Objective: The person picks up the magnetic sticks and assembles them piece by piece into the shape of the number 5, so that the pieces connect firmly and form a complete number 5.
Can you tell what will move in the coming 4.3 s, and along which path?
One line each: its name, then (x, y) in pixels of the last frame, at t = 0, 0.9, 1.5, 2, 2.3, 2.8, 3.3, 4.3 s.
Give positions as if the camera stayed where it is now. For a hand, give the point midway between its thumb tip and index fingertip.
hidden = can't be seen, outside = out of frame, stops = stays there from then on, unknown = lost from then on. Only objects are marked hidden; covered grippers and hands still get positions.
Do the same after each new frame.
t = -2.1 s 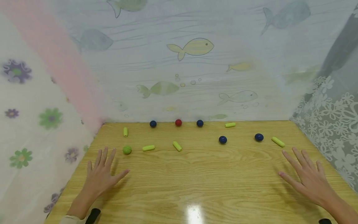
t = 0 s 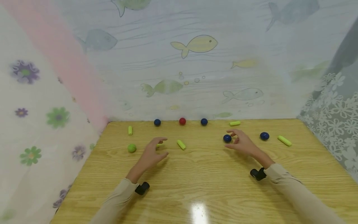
dark blue magnetic ball: (227, 138) (224, 149) (222, 170) (219, 165) stops
yellow-green magnetic stick: (181, 144) (182, 145) (191, 153) (199, 162) (203, 164) stops
left hand: (167, 145) (181, 145) (188, 153) (197, 163) (200, 164) (203, 163) (199, 163) (141, 149)
right hand: (225, 138) (221, 150) (219, 170) (215, 167) stops

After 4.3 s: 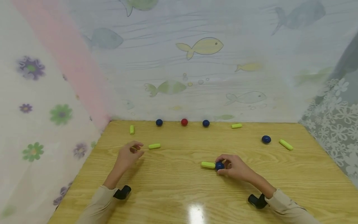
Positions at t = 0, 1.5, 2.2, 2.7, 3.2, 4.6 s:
green magnetic ball: (134, 148) (154, 157) (175, 161) (186, 164) (194, 164) (195, 164)
left hand: (143, 149) (155, 157) (176, 162) (187, 165) (195, 165) (164, 146)

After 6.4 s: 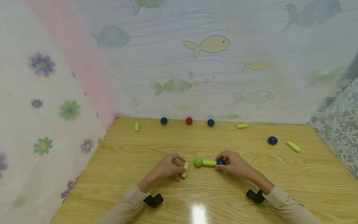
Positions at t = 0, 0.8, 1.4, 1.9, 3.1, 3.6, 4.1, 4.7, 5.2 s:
yellow-green magnetic stick: (185, 169) (197, 173) stops
dark blue magnetic ball: (164, 121) (164, 121) (164, 121) (164, 121) (164, 121) (166, 127) (177, 148) (188, 177) (196, 184)
left hand: (184, 166) (196, 169) (196, 171) (195, 169) (163, 120) (168, 126) (178, 148) (191, 176) (200, 185)

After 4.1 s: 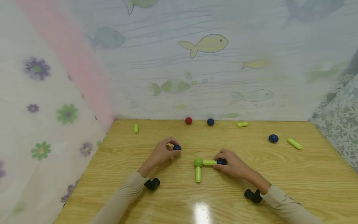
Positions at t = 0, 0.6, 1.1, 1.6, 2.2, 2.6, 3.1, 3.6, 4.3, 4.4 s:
dark blue magnetic ball: (177, 149) (189, 179) (196, 185) stops
left hand: (178, 148) (191, 177) (200, 185) (202, 187) (202, 184) (186, 170) (152, 141) (134, 128) (136, 129) (139, 129)

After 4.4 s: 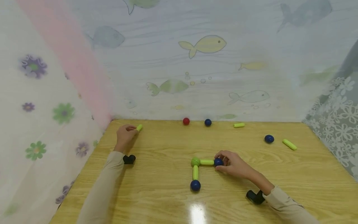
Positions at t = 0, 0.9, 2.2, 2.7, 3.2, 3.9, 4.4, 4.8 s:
yellow-green magnetic stick: (139, 128) (176, 147) (210, 180) (208, 187) stops
left hand: (136, 129) (171, 146) (205, 180) (203, 187) (205, 187) (206, 187) (205, 190) (204, 190)

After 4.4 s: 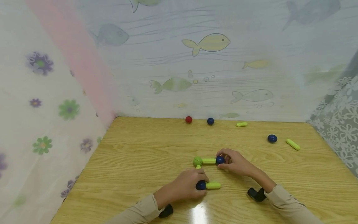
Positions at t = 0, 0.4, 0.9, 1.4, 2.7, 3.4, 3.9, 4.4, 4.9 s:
dark blue magnetic ball: (272, 139) (272, 139) (272, 139) (272, 139) (269, 144) (245, 167) (231, 178) (224, 185) (224, 184)
right hand: (215, 161) (216, 161) (217, 161) (227, 155) (264, 143) (240, 167) (226, 179) (217, 187) (214, 188)

